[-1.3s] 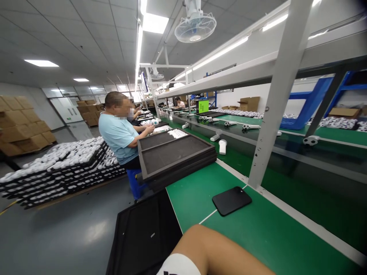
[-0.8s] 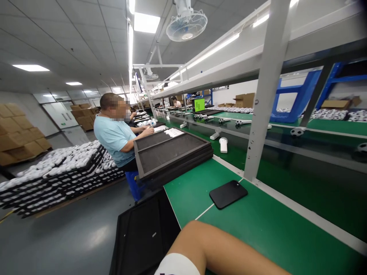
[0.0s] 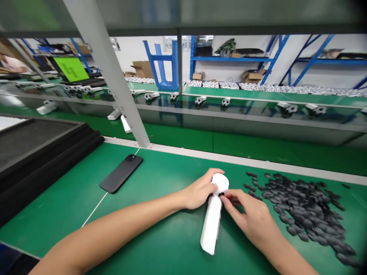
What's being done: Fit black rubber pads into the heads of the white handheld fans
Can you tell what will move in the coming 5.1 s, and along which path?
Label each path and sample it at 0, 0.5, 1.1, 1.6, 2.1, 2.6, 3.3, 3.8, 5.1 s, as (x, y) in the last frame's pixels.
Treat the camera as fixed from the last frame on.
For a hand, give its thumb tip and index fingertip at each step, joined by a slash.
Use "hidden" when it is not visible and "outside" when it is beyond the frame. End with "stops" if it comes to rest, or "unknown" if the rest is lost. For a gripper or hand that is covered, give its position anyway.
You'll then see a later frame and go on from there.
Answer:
white handheld fan: (214, 212) (213, 211) (213, 212) (214, 213) (209, 211) (206, 208) (225, 186) (229, 189) (215, 177)
left hand: (216, 187)/(223, 174) (216, 186)/(223, 174) (215, 186)/(223, 175) (235, 206)/(225, 176) (232, 202)/(226, 178) (226, 192)/(223, 176) (235, 202)/(234, 172) (251, 217)/(235, 177) (223, 194)/(217, 169)
right hand: (225, 199)/(223, 197) (227, 200)/(223, 199) (227, 198)/(225, 199) (226, 196)/(228, 202) (234, 192)/(232, 197) (249, 185)/(245, 184) (241, 201)/(243, 208) (237, 200)/(243, 210) (251, 184)/(252, 188)

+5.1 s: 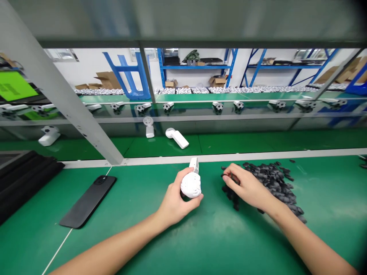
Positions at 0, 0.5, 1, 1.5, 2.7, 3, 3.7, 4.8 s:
white handheld fan: (192, 180) (199, 180) (198, 180) (193, 178) (191, 167) (192, 167) (198, 171) (196, 177)
black rubber pad: (223, 176) (206, 197) hidden hidden hidden hidden hidden hidden
black rubber pad: hidden hidden hidden (224, 168) (217, 181) (214, 185) hidden hidden
left hand: (201, 195)/(193, 171) (214, 215)/(202, 176) (213, 208)/(202, 177) (201, 192)/(197, 175) (197, 194)/(197, 177) (197, 194)/(197, 177) (210, 210)/(206, 182) (199, 187)/(198, 182)
right hand: (225, 178)/(226, 182) (205, 199)/(209, 203) (205, 198)/(214, 204) (230, 171)/(225, 170) (213, 186)/(211, 192) (214, 186)/(206, 186) (201, 197)/(209, 203) (229, 184)/(226, 185)

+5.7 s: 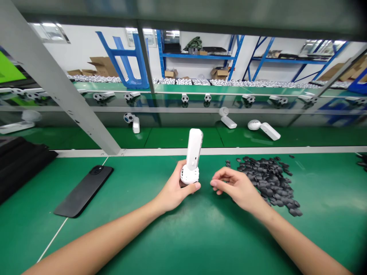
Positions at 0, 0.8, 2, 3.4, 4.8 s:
white handheld fan: (192, 158) (194, 159) (212, 175) hidden (186, 132)
left hand: (200, 185)/(194, 166) (201, 185)/(194, 165) (210, 202)/(205, 175) unknown
right hand: (211, 181)/(214, 183) (214, 197)/(205, 193) (201, 190)/(202, 191) (229, 175)/(229, 177) (215, 186)/(213, 190)

